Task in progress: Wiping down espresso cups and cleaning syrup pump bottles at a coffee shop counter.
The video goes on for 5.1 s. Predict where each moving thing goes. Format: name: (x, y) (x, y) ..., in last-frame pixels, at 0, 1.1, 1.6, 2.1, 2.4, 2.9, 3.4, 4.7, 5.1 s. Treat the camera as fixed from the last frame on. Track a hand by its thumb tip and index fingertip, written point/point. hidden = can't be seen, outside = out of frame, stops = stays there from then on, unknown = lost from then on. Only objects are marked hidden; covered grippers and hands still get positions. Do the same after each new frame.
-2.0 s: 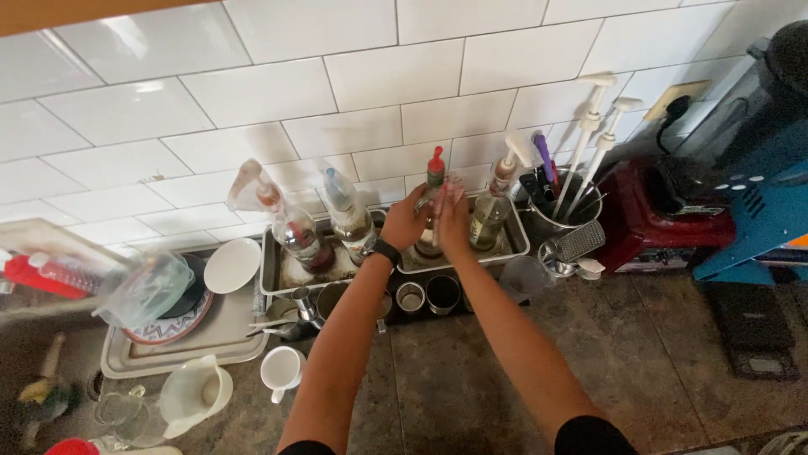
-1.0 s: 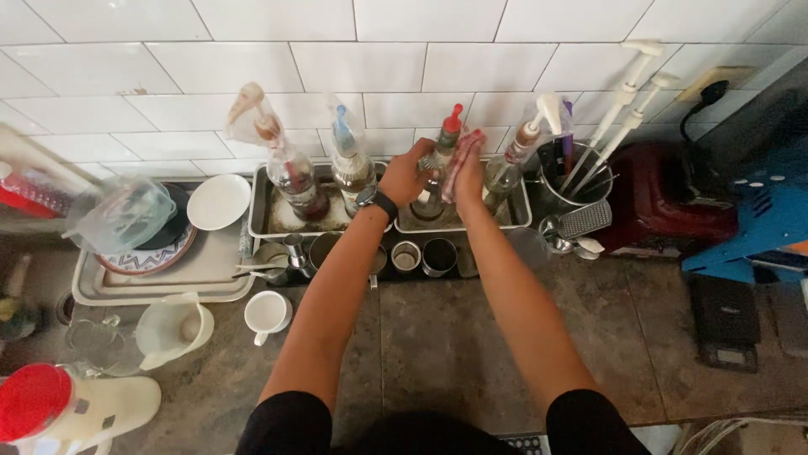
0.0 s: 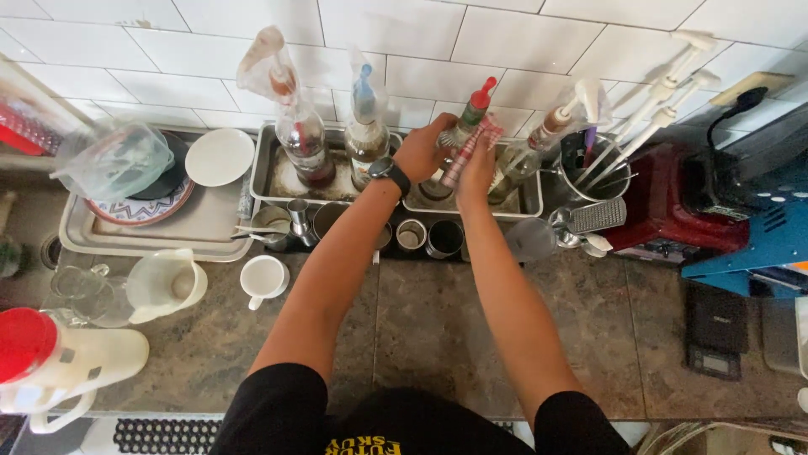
left hand: (451, 149)/(454, 122) (444, 148)/(453, 121) (434, 152)/(456, 118) (446, 146)/(456, 118) (450, 144)/(458, 108) (489, 100)/(489, 92) (489, 106)/(488, 95) (474, 100)/(488, 96) (489, 99)/(491, 95)
right hand: (485, 123)/(489, 126) (482, 130)/(495, 118) (474, 126)/(488, 110) (476, 135)/(485, 128) (476, 139)/(485, 123) (452, 144)/(487, 122) (443, 145)/(478, 127) stops

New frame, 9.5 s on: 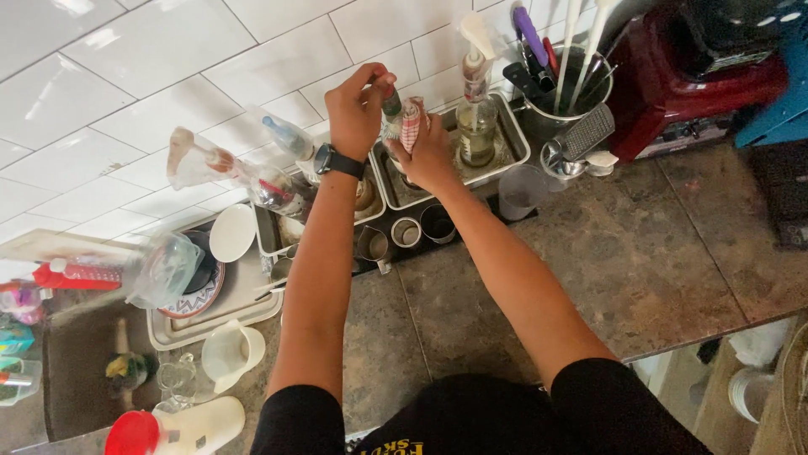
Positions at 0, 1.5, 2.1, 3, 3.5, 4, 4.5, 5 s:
red and white checkered cloth: (410, 124) (409, 127) (430, 152) (332, 171) (342, 170) (348, 168) (361, 160) (341, 173)
left hand: (388, 79)/(386, 77) (400, 92)/(393, 75) (393, 183)/(372, 156) (317, 138)/(291, 119) (309, 140)/(292, 117) stops
right hand: (390, 141)/(418, 108) (393, 119)/(403, 109) (431, 127)/(448, 113) (311, 138)/(341, 125) (348, 135)/(344, 160) (347, 140)/(357, 150) (361, 123)/(355, 142) (342, 155)/(341, 144)

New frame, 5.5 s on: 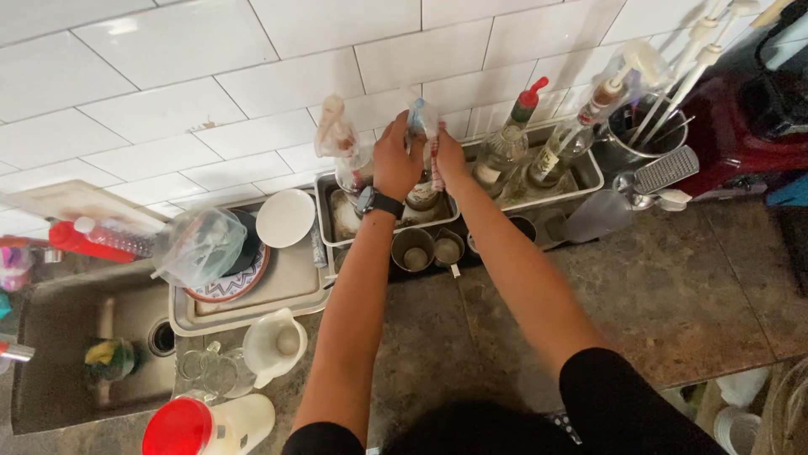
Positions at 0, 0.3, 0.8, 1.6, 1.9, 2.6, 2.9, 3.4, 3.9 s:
left hand: (419, 133)/(404, 109) (419, 135)/(405, 111) (422, 137)/(408, 109) (422, 137)/(409, 113) (422, 134)/(409, 112) (412, 143)/(402, 114) (410, 139)/(405, 109) (424, 142)/(401, 113) (435, 150)/(398, 120)
right hand: (440, 128)/(430, 149) (438, 144)/(433, 135) (445, 142)/(446, 136) (449, 149)/(446, 140) (449, 127)/(435, 156) (426, 113)/(416, 134) (431, 163)/(433, 142) (431, 146)/(440, 136) (435, 145)/(447, 144)

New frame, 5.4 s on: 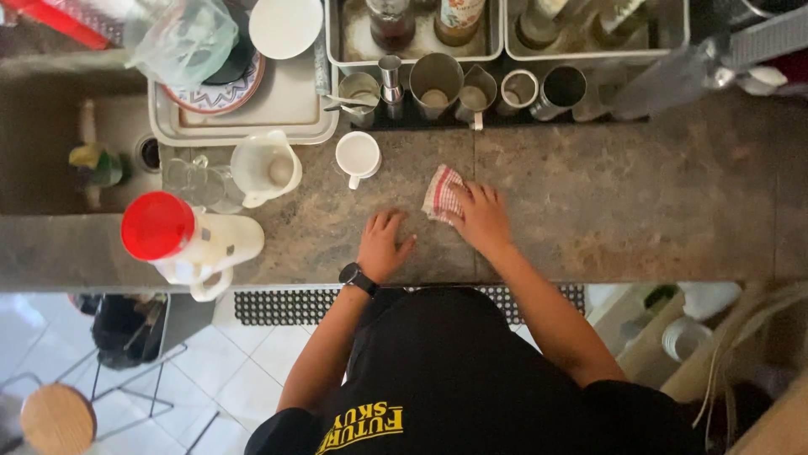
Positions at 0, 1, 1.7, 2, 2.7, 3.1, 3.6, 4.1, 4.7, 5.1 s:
red and white checkered cloth: (443, 193) (397, 223) (421, 225) (445, 200) outside outside outside outside outside outside
left hand: (412, 240)/(405, 218) (386, 250)/(372, 205) (411, 219)/(411, 168) (425, 186)/(431, 157) outside outside outside outside outside outside
right hand: (448, 215)/(451, 185) (409, 221)/(415, 214) (434, 242)/(431, 231) (468, 219)/(455, 198) outside outside outside outside outside outside

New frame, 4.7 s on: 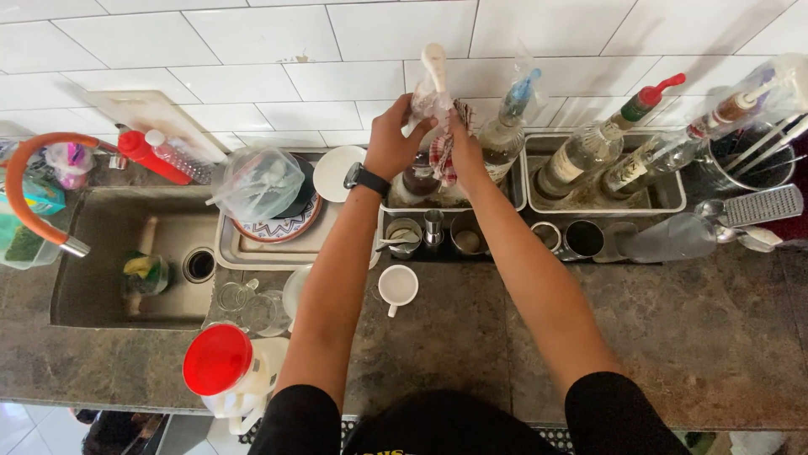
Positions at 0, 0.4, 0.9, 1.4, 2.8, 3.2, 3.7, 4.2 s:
red and white checkered cloth: (446, 147) (442, 155) (444, 144) (442, 145) (396, 212) (389, 213) (388, 199) (398, 138)
left hand: (436, 120)/(419, 99) (414, 117)/(405, 93) (422, 128)/(408, 98) (425, 124)/(411, 94) (389, 203)/(362, 199) (393, 233)/(393, 232) (380, 195)/(382, 188) (406, 124)/(397, 120)
right hand: (442, 102)/(456, 127) (421, 115)/(443, 140) (415, 93)/(421, 95) (420, 91)/(422, 110) (401, 200)/(409, 175) (423, 198)/(397, 201) (402, 187)/(417, 167) (416, 143)/(432, 124)

